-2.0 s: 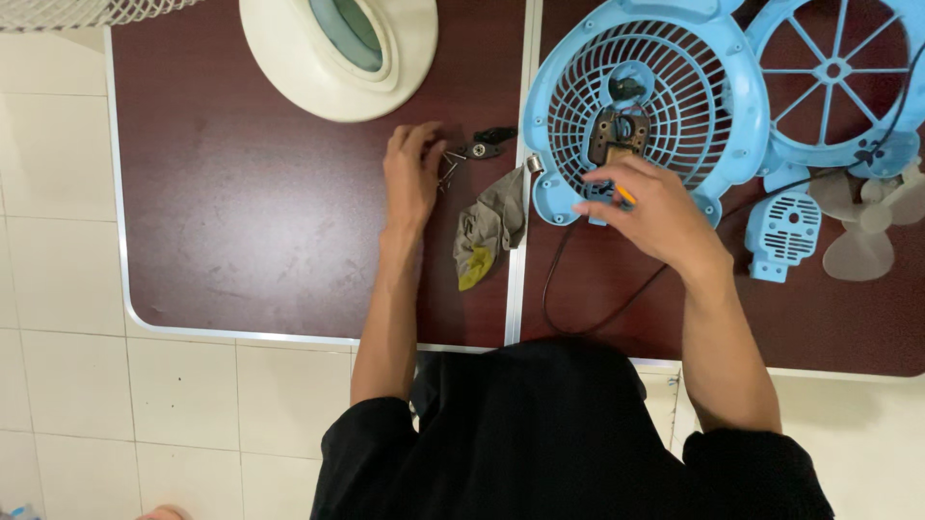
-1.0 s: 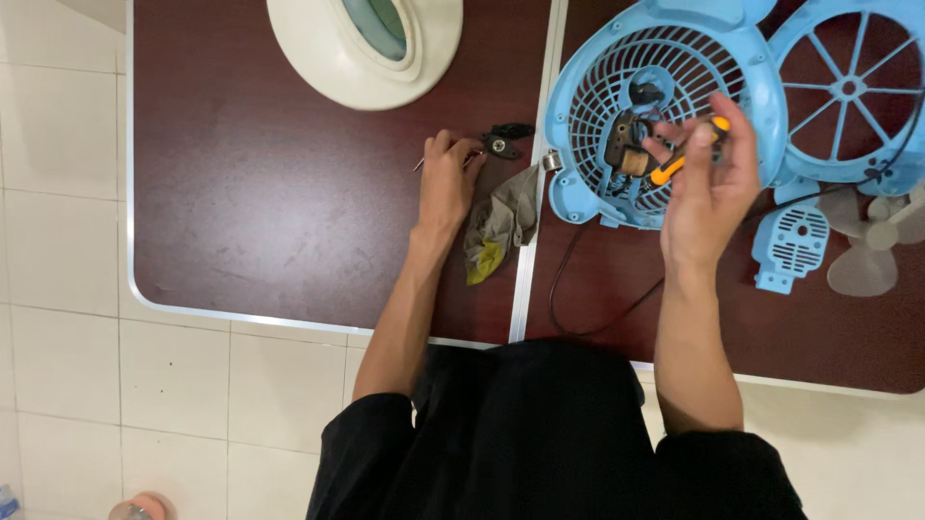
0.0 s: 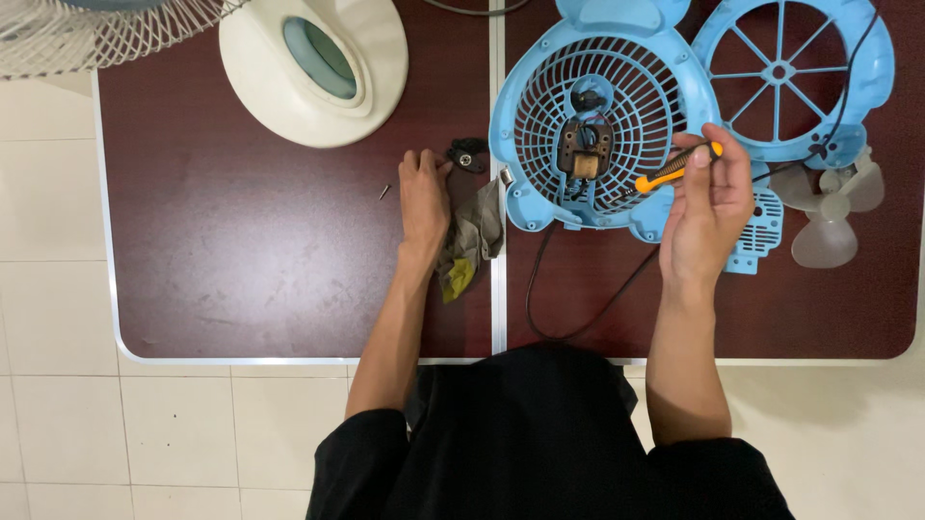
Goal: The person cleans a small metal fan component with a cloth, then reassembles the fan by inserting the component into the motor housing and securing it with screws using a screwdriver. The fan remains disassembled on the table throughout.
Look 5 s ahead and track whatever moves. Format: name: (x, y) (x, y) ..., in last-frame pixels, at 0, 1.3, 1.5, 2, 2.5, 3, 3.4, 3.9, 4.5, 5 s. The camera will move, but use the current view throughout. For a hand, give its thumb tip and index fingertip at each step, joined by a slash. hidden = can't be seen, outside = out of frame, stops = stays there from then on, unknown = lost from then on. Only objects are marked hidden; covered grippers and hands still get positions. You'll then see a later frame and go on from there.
orange and black screwdriver: (672, 169) (658, 225) (650, 225) (647, 232) (648, 232) (651, 231) (649, 234) (644, 234) (717, 203) (726, 158)
small metal screw: hidden (585, 189) (585, 188) (592, 200) (590, 194) (602, 197) (603, 194) (592, 192) (677, 160) (674, 119)
left hand: (444, 165)/(439, 161) (574, 184)/(584, 180) (572, 184)/(581, 177) (583, 197)/(596, 186) (577, 192)/(596, 170) (591, 195)/(603, 185) (596, 195)/(609, 186) (591, 197)/(610, 181) (581, 162)/(589, 149) (589, 184)/(589, 137)
right hand: (700, 154)/(709, 128) (679, 238)/(696, 220) (656, 238)/(679, 218) (649, 238)/(651, 220) (650, 240)/(651, 221) (650, 240)/(656, 220) (640, 242)/(651, 220) (642, 244)/(644, 220) (713, 208)/(716, 191) (720, 160)/(729, 147)

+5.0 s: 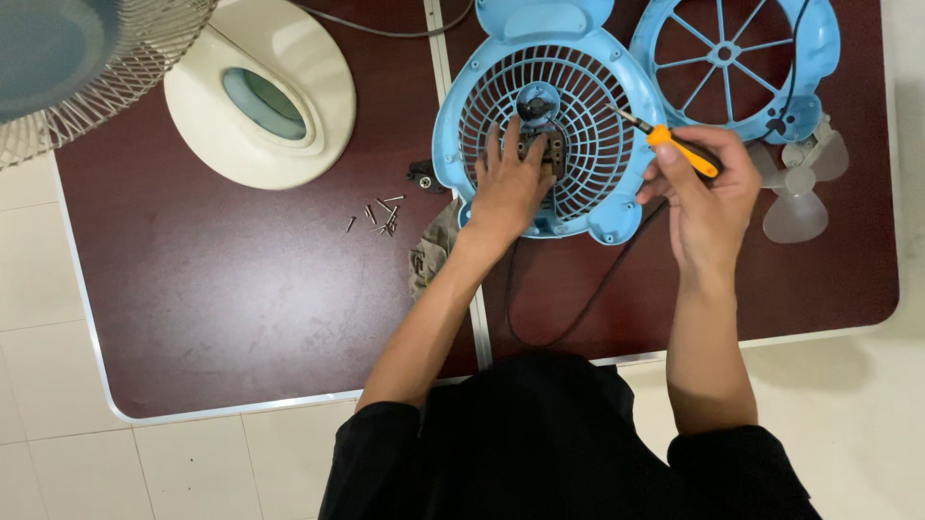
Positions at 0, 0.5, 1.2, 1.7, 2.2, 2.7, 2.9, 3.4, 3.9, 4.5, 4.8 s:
orange and black screwdriver: (673, 144) (622, 110) (587, 100) (581, 99) (580, 98) (576, 95) (575, 92) (564, 83) stops
small metal screw: (617, 111) (571, 90) (546, 101) (541, 101) (542, 101) hidden hidden hidden hidden hidden hidden
right hand: (667, 147)/(676, 133) (615, 108)/(616, 102) (575, 97)/(584, 98) (570, 97)/(579, 97) (571, 95)/(579, 95) (564, 95)/(576, 96) (567, 94)/(590, 71) (557, 88)/(570, 60) (547, 83)/(568, 59) (553, 86)/(562, 54) (542, 90)/(557, 49)

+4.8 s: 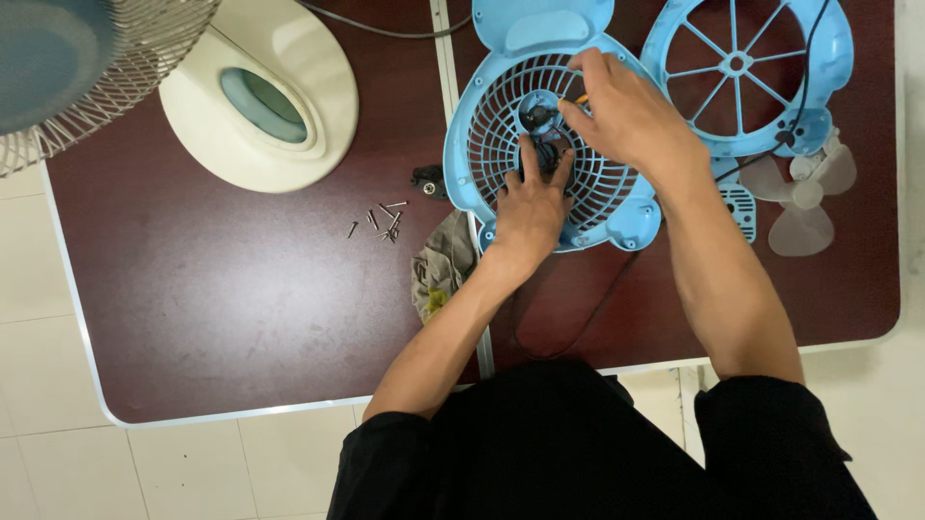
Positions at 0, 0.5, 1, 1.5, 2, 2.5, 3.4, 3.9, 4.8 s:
right hand: (560, 105)/(577, 63) (562, 108)/(572, 76) (564, 109)/(588, 83) (561, 96)/(582, 85) (576, 116)/(589, 84) (571, 110)/(584, 83) (553, 101)/(572, 76) (537, 96)/(560, 81) (567, 115)/(582, 82)

